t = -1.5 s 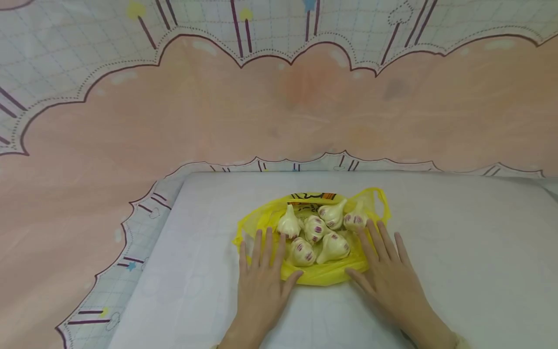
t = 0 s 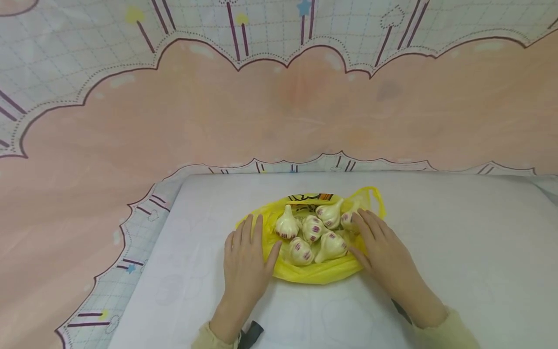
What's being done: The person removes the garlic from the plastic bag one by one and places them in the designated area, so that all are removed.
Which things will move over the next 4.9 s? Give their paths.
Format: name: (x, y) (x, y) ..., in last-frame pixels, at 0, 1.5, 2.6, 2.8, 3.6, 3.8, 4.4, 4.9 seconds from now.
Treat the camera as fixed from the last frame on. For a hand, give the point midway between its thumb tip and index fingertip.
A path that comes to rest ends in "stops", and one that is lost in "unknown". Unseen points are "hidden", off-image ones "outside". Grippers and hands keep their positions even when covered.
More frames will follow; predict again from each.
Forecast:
white garlic bulb with purple marks: (350, 220) (350, 220) (349, 220) (349, 220) (353, 217) (356, 216) (381, 207) (402, 205)
right hand: (346, 231) (341, 224) (342, 221) (342, 220) (345, 219) (349, 218) (376, 209) (395, 208)

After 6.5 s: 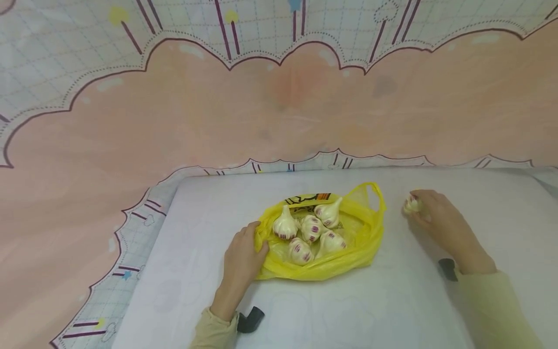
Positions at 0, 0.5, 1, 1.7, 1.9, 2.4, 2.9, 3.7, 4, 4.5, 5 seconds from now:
white garlic bulb with purple marks: (412, 206) (410, 206) (413, 204) (418, 204) (420, 205) stops
right hand: (405, 204) (402, 204) (406, 203) (410, 201) (410, 200) (407, 200) (393, 201) (370, 204) (360, 207) (347, 210) (334, 211)

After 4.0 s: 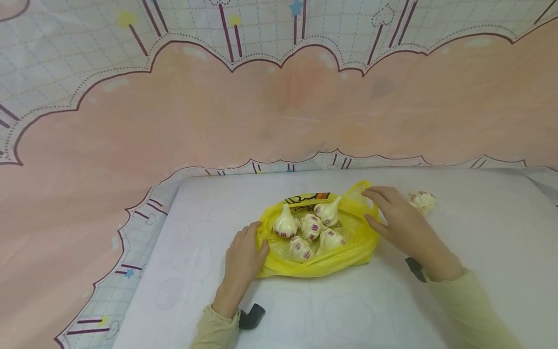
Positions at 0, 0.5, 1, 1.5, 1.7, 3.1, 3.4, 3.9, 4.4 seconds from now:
right hand: (358, 205) (346, 208) (334, 209) (323, 212) (320, 213) (318, 215) (319, 214) (323, 212) (326, 213)

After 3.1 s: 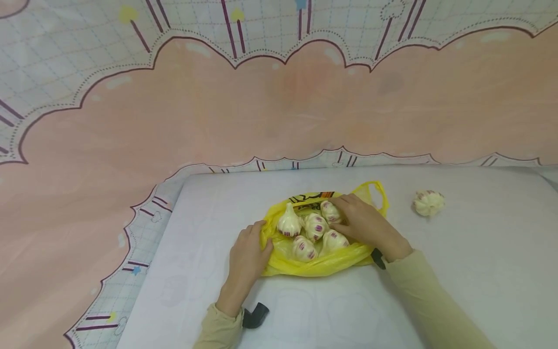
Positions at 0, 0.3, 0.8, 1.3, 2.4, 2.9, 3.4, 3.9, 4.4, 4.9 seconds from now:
white garlic bulb with purple marks: (330, 211) (331, 211) (335, 209) (341, 209) (356, 212) (371, 212) (384, 210) (397, 210) (406, 212) (414, 214)
right hand: (322, 214) (323, 213) (327, 211) (331, 213) (348, 215) (364, 215) (376, 213) (389, 214) (398, 214) (407, 216)

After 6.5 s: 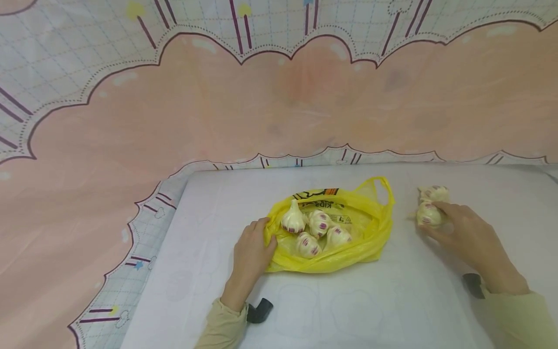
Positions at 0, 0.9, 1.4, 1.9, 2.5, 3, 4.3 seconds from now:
right hand: (421, 217) (422, 215) (423, 214) (422, 206) (411, 206) (401, 206) (362, 220)

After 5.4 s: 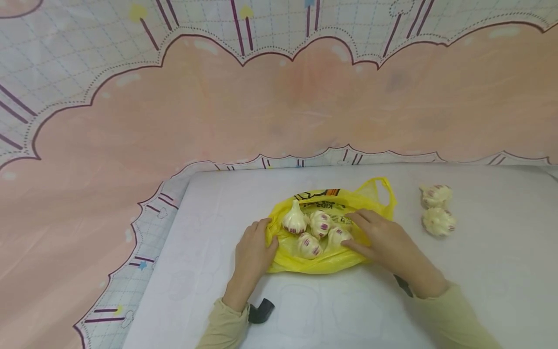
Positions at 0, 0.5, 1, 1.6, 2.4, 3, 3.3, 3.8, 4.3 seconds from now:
white garlic bulb with purple marks: (339, 238) (339, 238) (340, 237) (340, 238) (341, 236) (342, 235) (343, 232) (349, 229) (358, 225)
right hand: (338, 230) (334, 234) (333, 235) (329, 236) (333, 233) (335, 232) (337, 229) (342, 226) (352, 223)

